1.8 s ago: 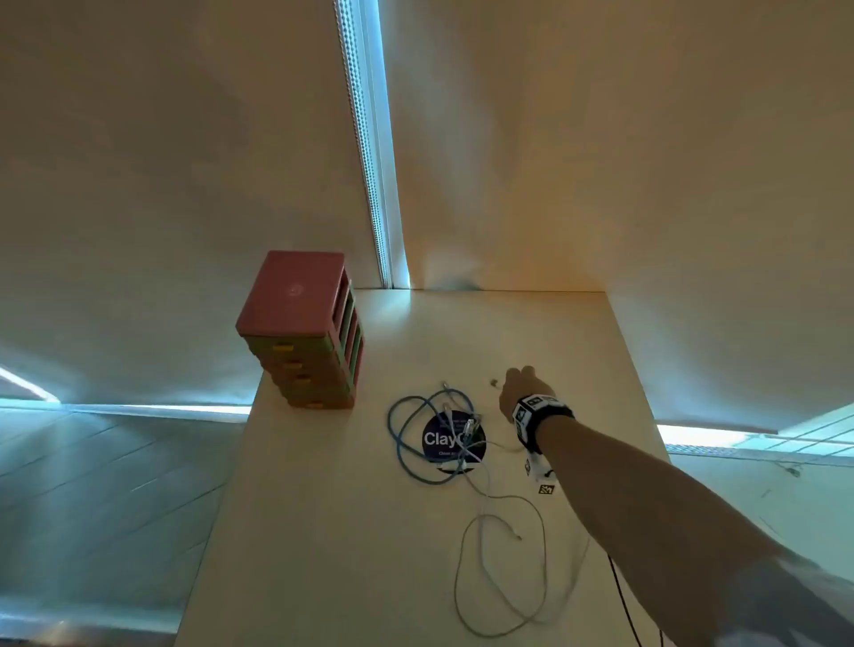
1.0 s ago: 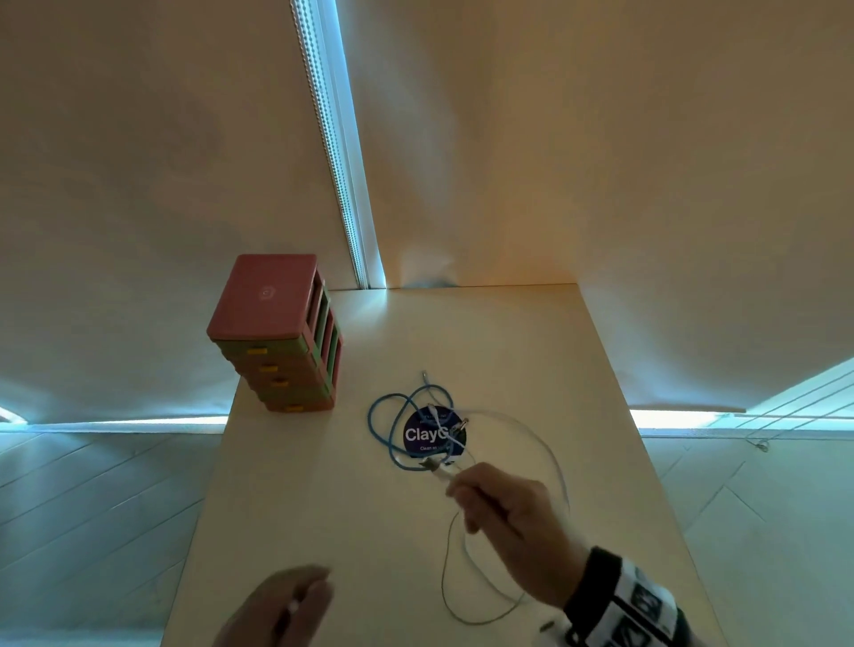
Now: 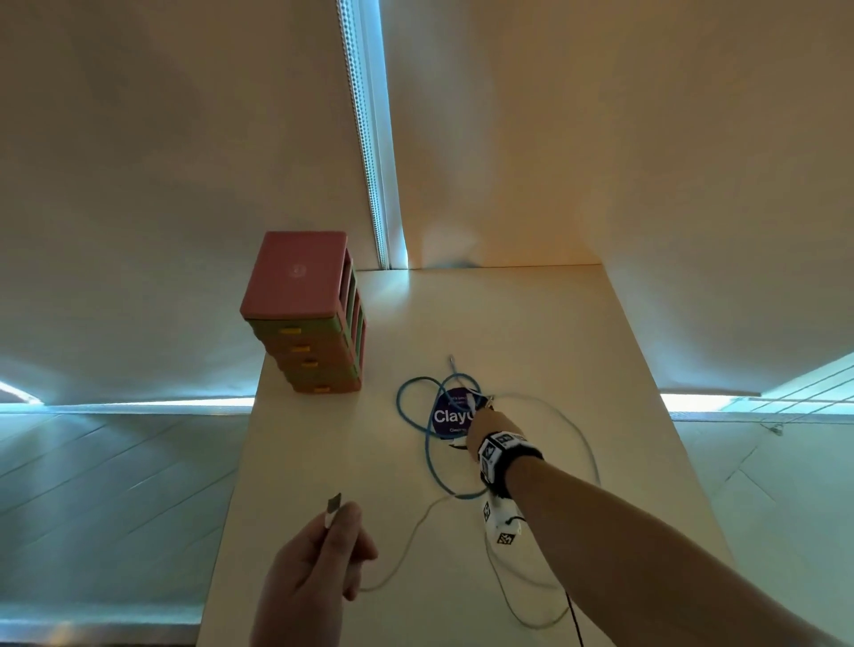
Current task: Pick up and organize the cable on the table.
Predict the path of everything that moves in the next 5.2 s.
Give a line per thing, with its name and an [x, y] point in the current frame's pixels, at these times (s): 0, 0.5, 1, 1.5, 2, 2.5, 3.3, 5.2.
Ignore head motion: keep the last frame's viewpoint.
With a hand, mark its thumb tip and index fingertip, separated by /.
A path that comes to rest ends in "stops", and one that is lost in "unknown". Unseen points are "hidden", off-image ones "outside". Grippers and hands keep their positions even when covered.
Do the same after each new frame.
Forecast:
bunch of blue and white cables: [463, 474] [455, 461] [500, 466] [517, 484] [487, 494] [485, 469] [536, 468] hidden
left hand: [361, 506]/[371, 559] [422, 474]/[453, 486] [490, 484]/[522, 494] [471, 486]/[498, 504] [454, 534]/[424, 603] [455, 475]/[481, 499] [567, 455]/[585, 456] unknown
right hand: [477, 432]/[482, 407] [464, 500]/[462, 516] [488, 522]/[475, 534] [489, 547]/[469, 557] [508, 476]/[516, 457] [499, 470]/[481, 485] [577, 457]/[539, 440] unknown

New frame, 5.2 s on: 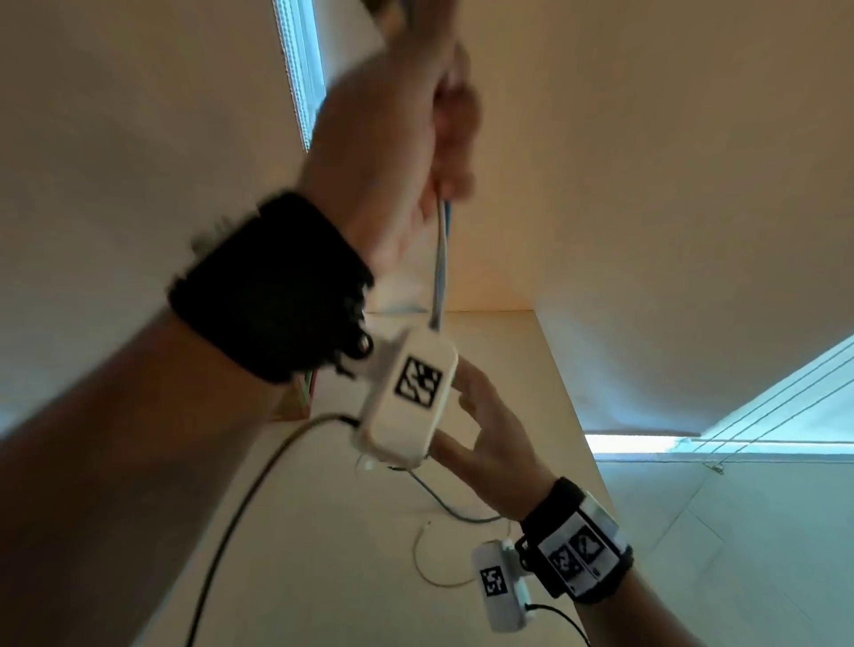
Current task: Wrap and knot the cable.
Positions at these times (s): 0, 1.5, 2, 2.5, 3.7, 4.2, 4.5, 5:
bunch of blue and white cables: hidden [450, 555] [420, 500] [399, 507] [432, 457] [406, 488] [417, 474] [424, 473]

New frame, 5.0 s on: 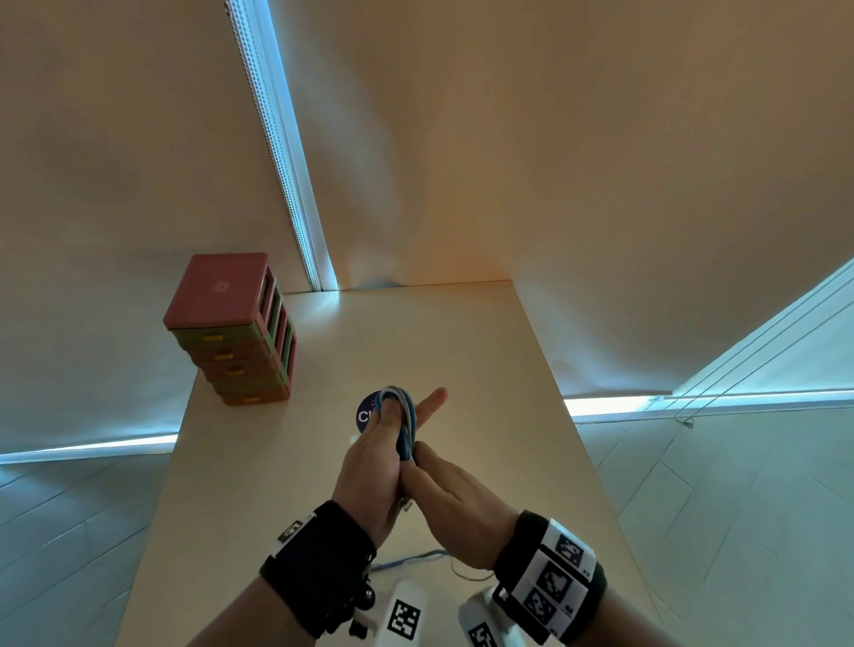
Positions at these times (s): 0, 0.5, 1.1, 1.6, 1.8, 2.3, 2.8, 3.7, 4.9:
bunch of blue and white cables: [403, 440] [404, 457] [367, 444] [395, 470] [423, 452] [395, 440] [400, 443] [370, 426] [438, 433]
left hand: [392, 400]/[440, 396] [415, 410]/[432, 449] [355, 379]/[373, 397] [386, 445]/[386, 458] [421, 468]/[429, 476] [385, 421]/[411, 420] [387, 415]/[428, 433] [369, 412]/[367, 425] [418, 471]/[425, 399]
right hand: [400, 463]/[396, 473] [393, 479]/[403, 479] [394, 488]/[406, 501] [443, 449]/[452, 453] [453, 397]/[459, 407] [447, 410]/[455, 434] [397, 460]/[405, 448] [455, 472]/[464, 484] [434, 453]/[434, 483]

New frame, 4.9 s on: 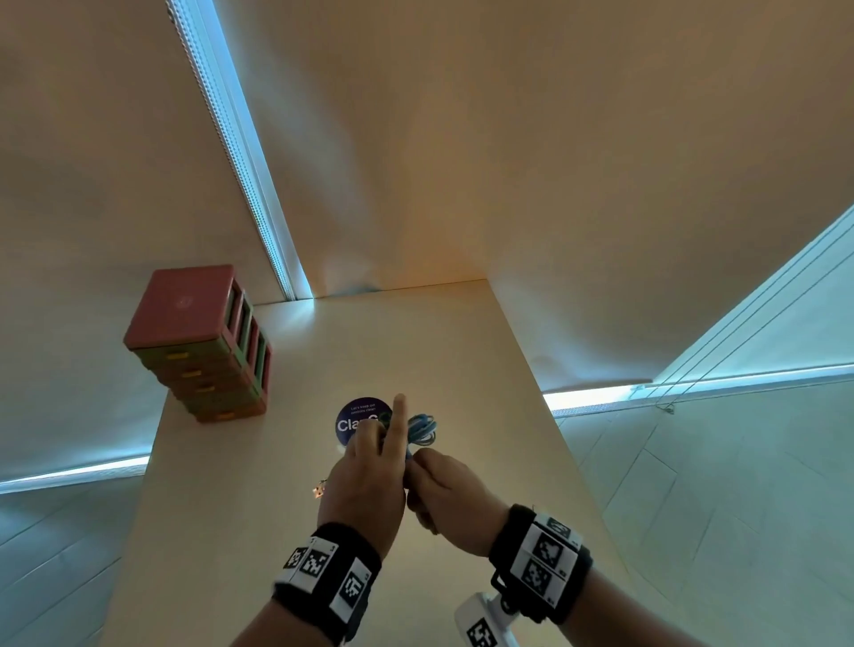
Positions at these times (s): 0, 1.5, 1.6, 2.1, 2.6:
bunch of blue and white cables: [411, 440] [407, 440] [407, 442] [404, 455] [393, 459]
left hand: [394, 479]/[397, 406] [397, 484]/[401, 439] [396, 484]/[397, 442] [406, 489]/[401, 448] [393, 495]/[389, 466]
right hand: [407, 461]/[409, 491] [402, 443]/[381, 463] [397, 459]/[384, 472] [400, 478]/[398, 497] [391, 486]/[386, 491]

